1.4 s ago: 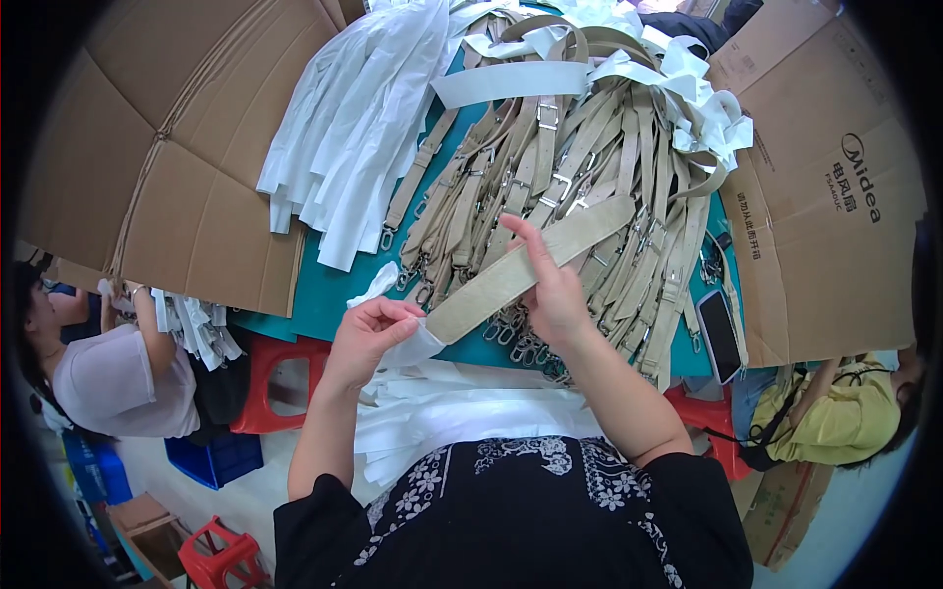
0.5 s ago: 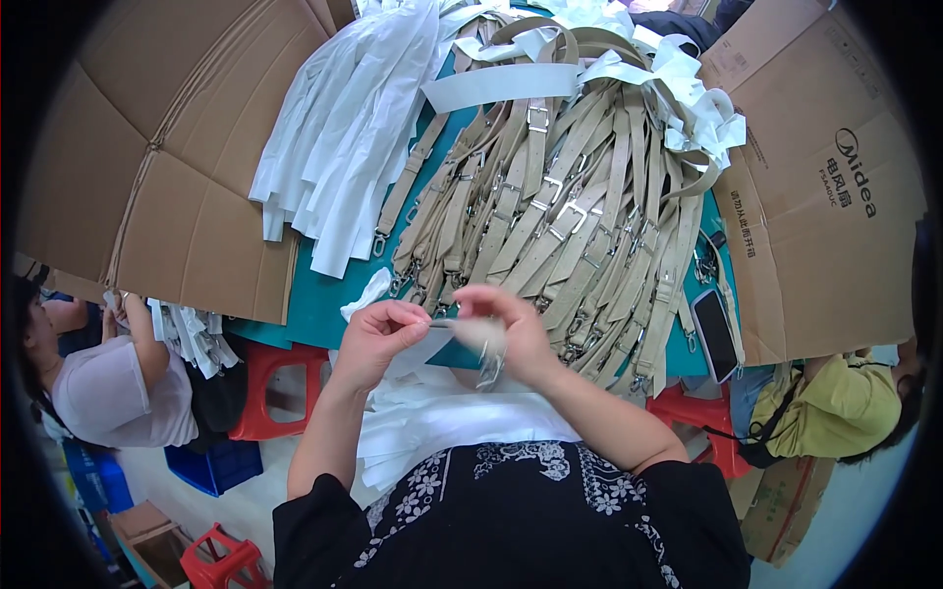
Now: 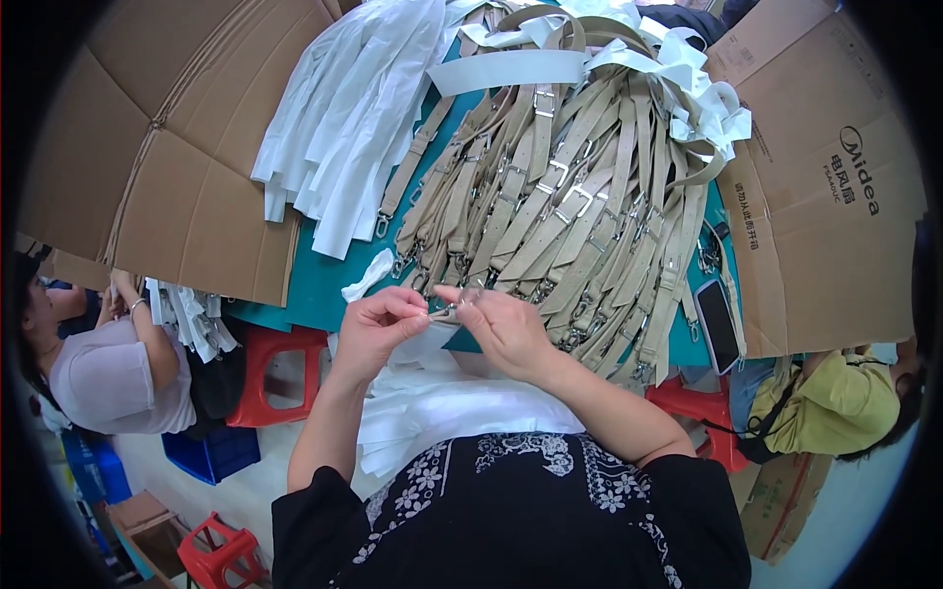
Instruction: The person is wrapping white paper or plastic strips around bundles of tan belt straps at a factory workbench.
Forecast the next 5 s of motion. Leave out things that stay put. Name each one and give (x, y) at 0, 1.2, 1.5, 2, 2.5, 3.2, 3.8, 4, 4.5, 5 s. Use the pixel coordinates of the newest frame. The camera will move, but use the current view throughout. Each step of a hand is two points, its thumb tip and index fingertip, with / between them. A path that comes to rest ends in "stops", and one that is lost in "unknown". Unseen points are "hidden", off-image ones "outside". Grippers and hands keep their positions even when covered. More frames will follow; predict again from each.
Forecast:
long white wrapping sleeve: (420, 346) (518, 449) (518, 449) hidden hidden hidden hidden hidden hidden hidden
tan strap with metal clasps: hidden hidden hidden hidden hidden (598, 232) (593, 256) (592, 251) (596, 243) (571, 230)
long white wrapping sleeve: hidden hidden hidden (485, 401) (504, 341) (490, 370) (494, 391) (494, 393) (476, 395) (482, 379)
left hand: (424, 324)/(420, 319) (466, 389)/(467, 376) (510, 382)/(518, 363) (436, 405)/(436, 398) (432, 319)/(420, 302) (495, 344)/(493, 341) (502, 364)/(497, 355) (504, 367)/(495, 359) (496, 365)/(497, 362) (498, 349)/(494, 352)
right hand: (457, 313)/(450, 304) (624, 410)/(621, 408) (538, 427)/(533, 412) (529, 412)/(533, 405) (502, 397)/(502, 388) (565, 271)/(596, 285) (585, 271)/(576, 290) (576, 275)/(571, 292) (580, 276)/(571, 293) (536, 287)/(543, 301)

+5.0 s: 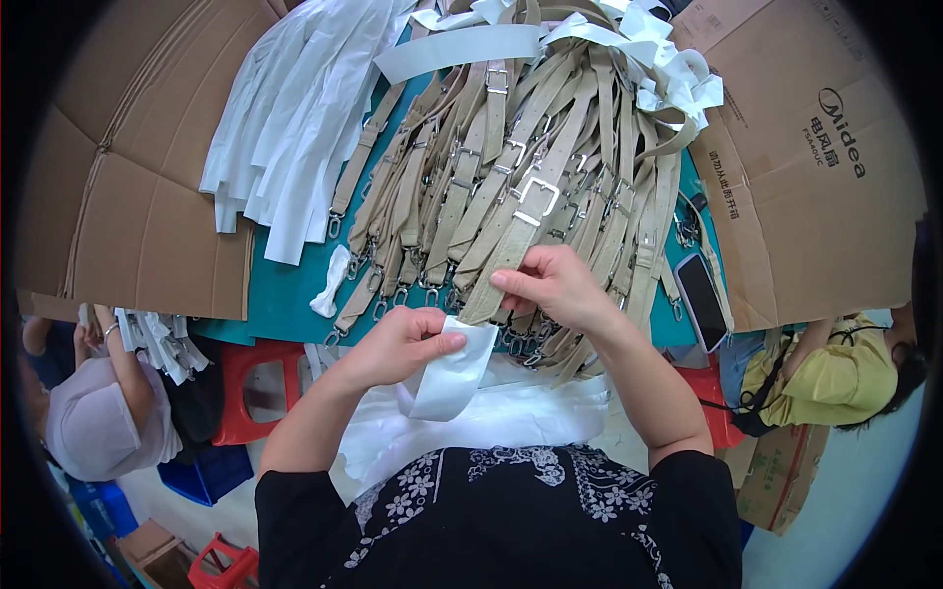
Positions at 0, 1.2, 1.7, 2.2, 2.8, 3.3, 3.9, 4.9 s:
tan strap with metal clasps: (530, 211) (503, 183) (496, 192) (525, 201) (505, 165) (364, 142) (486, 222) (548, 169)
long white wrapping sleeve: (448, 380) (419, 348) (426, 350) (424, 342) (383, 322) (82, 388) (222, 432) (415, 333)
left hand: (462, 346)/(459, 350) (429, 301)/(439, 289) (441, 313)/(441, 264) (443, 305)/(436, 249) (364, 257)/(363, 264) (131, 214)/(115, 215) (255, 264)/(254, 275) (429, 265)/(428, 270)
right hand: (497, 276)/(507, 290) (464, 277)/(468, 259) (460, 301)/(464, 291) (453, 297)/(445, 292) (439, 211)/(419, 210) (266, 137)/(193, 143) (488, 266)/(363, 253) (506, 274)/(499, 289)

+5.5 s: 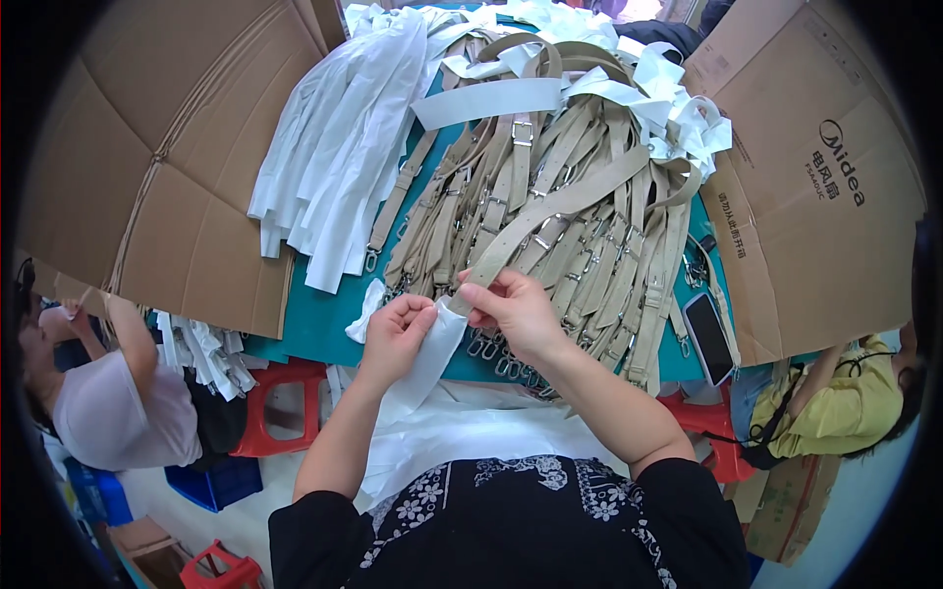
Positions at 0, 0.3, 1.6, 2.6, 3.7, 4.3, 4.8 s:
tan strap with metal clasps: (538, 214) (539, 220) (507, 253) (525, 251) (501, 282) (452, 295) (444, 335)
long white wrapping sleeve: (421, 368) (422, 362) (412, 366) (447, 367) (447, 368) (434, 339) (442, 371)
left hand: (433, 309)/(434, 313) (421, 313)/(421, 317) (421, 328)/(419, 314) (458, 333)/(468, 327) (465, 399)/(467, 371) (455, 364)/(447, 324) (470, 369)/(428, 277)
right hand: (465, 289)/(460, 288) (478, 248)/(462, 258) (486, 240)/(436, 250) (500, 254)/(480, 270) (514, 237)/(495, 244) (450, 285)/(438, 277) (439, 348)/(441, 347)

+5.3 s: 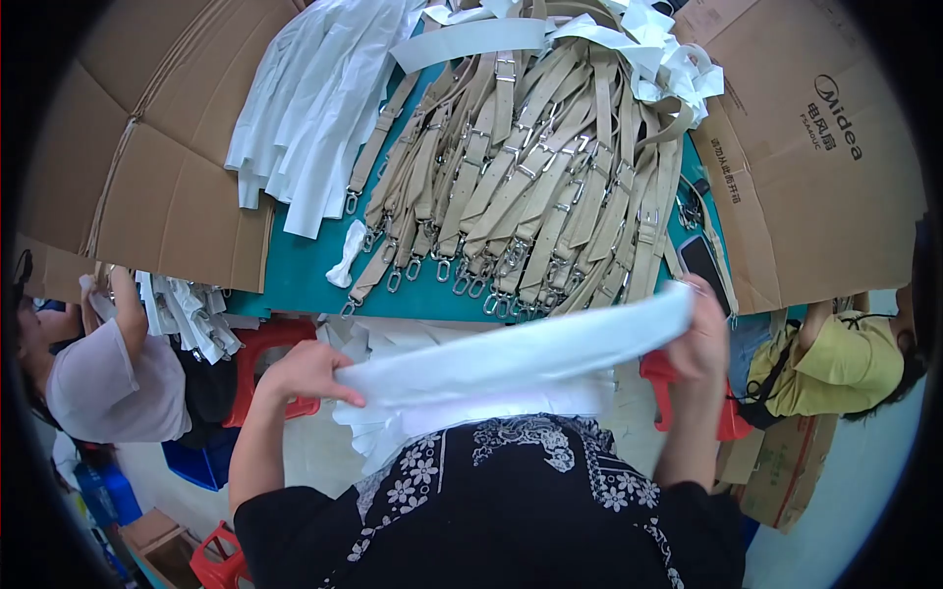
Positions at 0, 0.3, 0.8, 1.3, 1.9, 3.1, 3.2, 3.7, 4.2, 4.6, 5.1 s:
long white wrapping sleeve: (516, 353) (517, 409) (512, 392) (512, 392) (512, 392) (512, 392) (512, 392) (512, 392) (512, 392) (512, 392) hidden
tan strap with metal clasps: hidden hidden hidden hidden (595, 229) (573, 226) (592, 223) (580, 212) (559, 193) (548, 185) (527, 167)
long white wrapping sleeve: hidden hidden hidden hidden (440, 348) (449, 334) (444, 340) (441, 339) (462, 329) (466, 311) (450, 306)
left hand: (356, 408)/(344, 381) (376, 354)/(371, 347) (399, 287)/(396, 274) (486, 358)/(500, 345) (403, 347)/(398, 336) (482, 304)/(480, 298) (475, 312)/(472, 306) (468, 310)/(464, 305) (479, 289)/(487, 289) (464, 287)/(467, 287) (438, 270)/(449, 266)
right hand: (684, 292)/(680, 276) (713, 379)/(708, 376) (676, 345)/(669, 346) (528, 205)/(527, 191) (590, 240)/(597, 216) (571, 275)/(555, 251) (582, 253)/(571, 223) (566, 240)/(566, 204) (527, 265)/(522, 237) (518, 242)/(500, 246) (463, 273)/(476, 284)

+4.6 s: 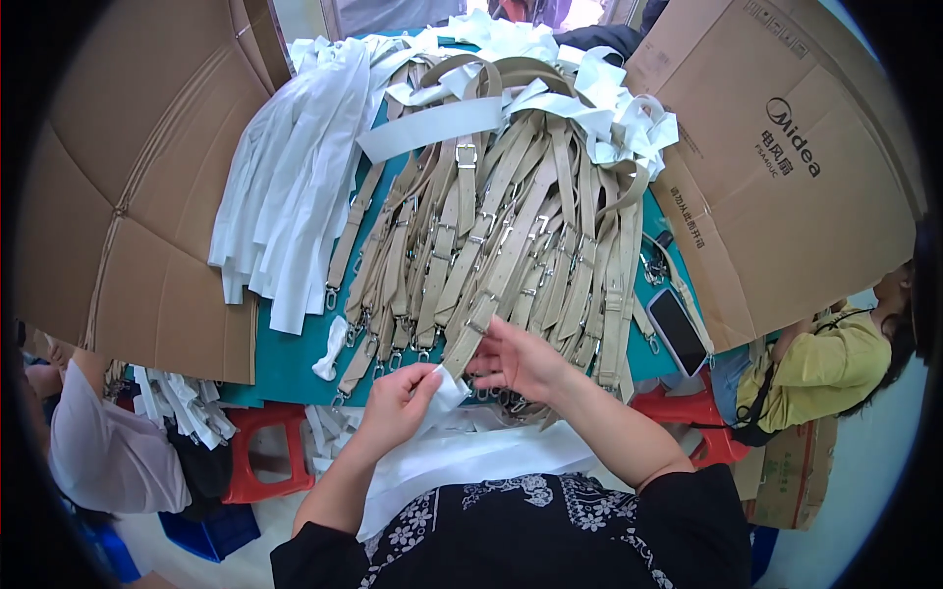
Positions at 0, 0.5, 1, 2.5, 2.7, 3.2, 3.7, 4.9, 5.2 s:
tan strap with metal clasps: (504, 272) (482, 261) (486, 266) (403, 207) (432, 181) (204, 99) (330, 129) (360, 269) (393, 348)
long white wrapping sleeve: (442, 398) (426, 399) (415, 403) (368, 393) (350, 405) (107, 465) (145, 412) (351, 396) (387, 405)
left hand: (437, 377)/(440, 375) (411, 364)/(422, 358) (428, 372)/(430, 361) (361, 283)/(382, 284) (345, 275)/(370, 274) unknown
right hand: (481, 331)/(466, 335) (434, 367)/(447, 374) (442, 344)/(431, 334) (399, 146)/(353, 181) (361, 258)/(337, 249) outside (508, 15)/(471, 28) (350, 266)/(368, 263) (386, 356)/(381, 339)

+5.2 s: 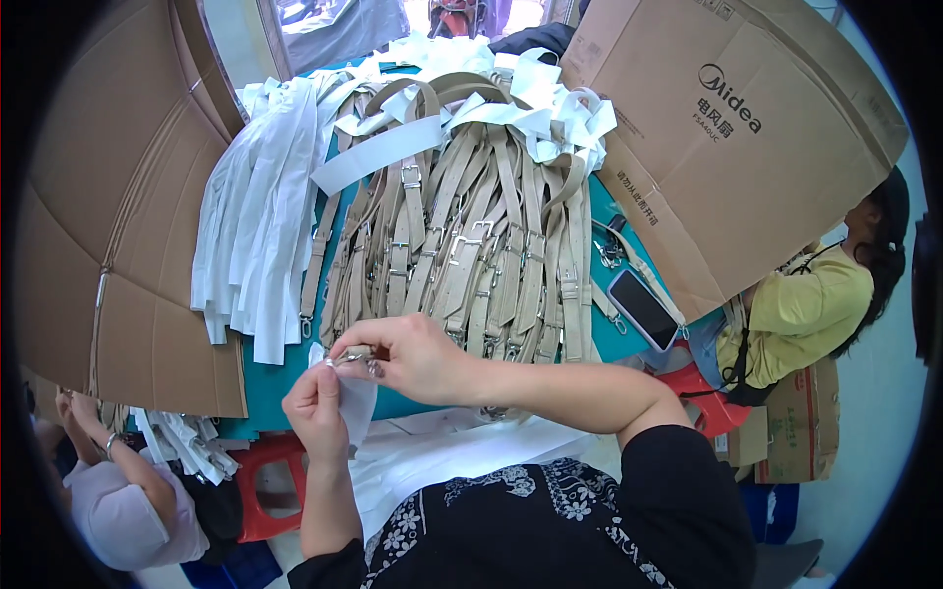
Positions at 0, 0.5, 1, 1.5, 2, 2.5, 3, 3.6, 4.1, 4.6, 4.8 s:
tan strap with metal clasps: (355, 358) (377, 346) (378, 357) hidden hidden hidden hidden hidden hidden hidden hidden
long white wrapping sleeve: (355, 408) (374, 401) (355, 405) (439, 378) (464, 470) stops
tan strap with metal clasps: hidden hidden hidden hidden hidden (504, 266) (497, 268) (518, 281) (482, 306) (495, 295) (494, 298)
long white wrapping sleeve: hidden hidden hidden hidden hidden hidden hidden (502, 412) (450, 416) (437, 438) (435, 439)
left hand: (321, 369)/(337, 371) (361, 379)/(359, 367) (361, 379)/(363, 378) (330, 489)/(325, 479) (325, 388)/(317, 386) (337, 379)/(320, 383) (481, 445)/(490, 431) (473, 439)/(471, 426) (441, 402)/(445, 385) (446, 422)/(441, 415) (442, 423)/(436, 419)
right hand: (348, 365)/(344, 352) (378, 350)/(379, 364) (375, 370)/(372, 371) (630, 228)/(613, 229) (653, 387)/(655, 381) (484, 299)/(504, 292) (487, 253)/(484, 258) (526, 309)/(510, 321) (462, 386)/(478, 378) (476, 337)/(467, 331) (471, 339)/(463, 331)

